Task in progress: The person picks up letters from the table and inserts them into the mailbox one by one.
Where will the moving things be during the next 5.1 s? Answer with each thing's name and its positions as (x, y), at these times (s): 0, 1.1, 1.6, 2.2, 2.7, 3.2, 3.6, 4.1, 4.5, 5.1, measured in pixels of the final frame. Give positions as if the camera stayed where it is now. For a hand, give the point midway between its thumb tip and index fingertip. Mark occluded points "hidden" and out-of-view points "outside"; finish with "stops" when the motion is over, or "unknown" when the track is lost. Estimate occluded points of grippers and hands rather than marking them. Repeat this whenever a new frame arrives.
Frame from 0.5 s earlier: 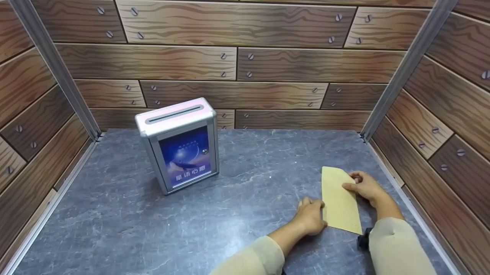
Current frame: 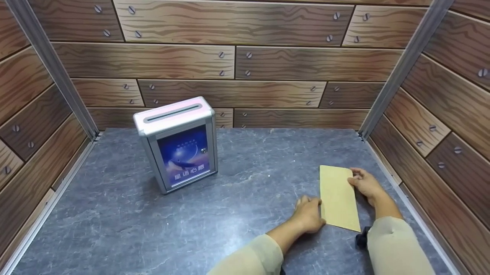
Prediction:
brown paper envelope: (339, 197) (339, 195) (341, 195) (334, 187) (321, 175) (301, 176) (285, 182) (271, 185) (262, 186) (253, 182)
right hand: (353, 176) (355, 176) (358, 176) (352, 165) (345, 153) (322, 151) (306, 153) (291, 157) (284, 158) (276, 155)

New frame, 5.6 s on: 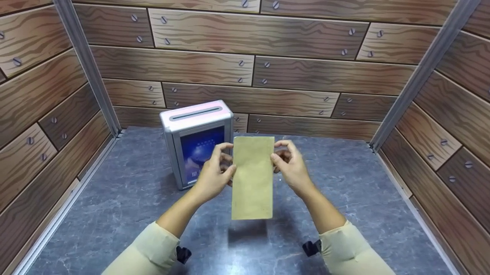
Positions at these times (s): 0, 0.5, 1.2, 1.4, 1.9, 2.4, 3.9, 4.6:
brown paper envelope: (253, 177) (244, 171) (238, 164) (235, 158) (227, 140) (221, 123) (200, 94) (198, 105)
left hand: (243, 159) (232, 155) (226, 151) (223, 149) (214, 134) (206, 117) (185, 93) (185, 99)
right hand: (278, 155) (269, 155) (263, 150) (261, 146) (255, 135) (249, 118) (229, 94) (227, 99)

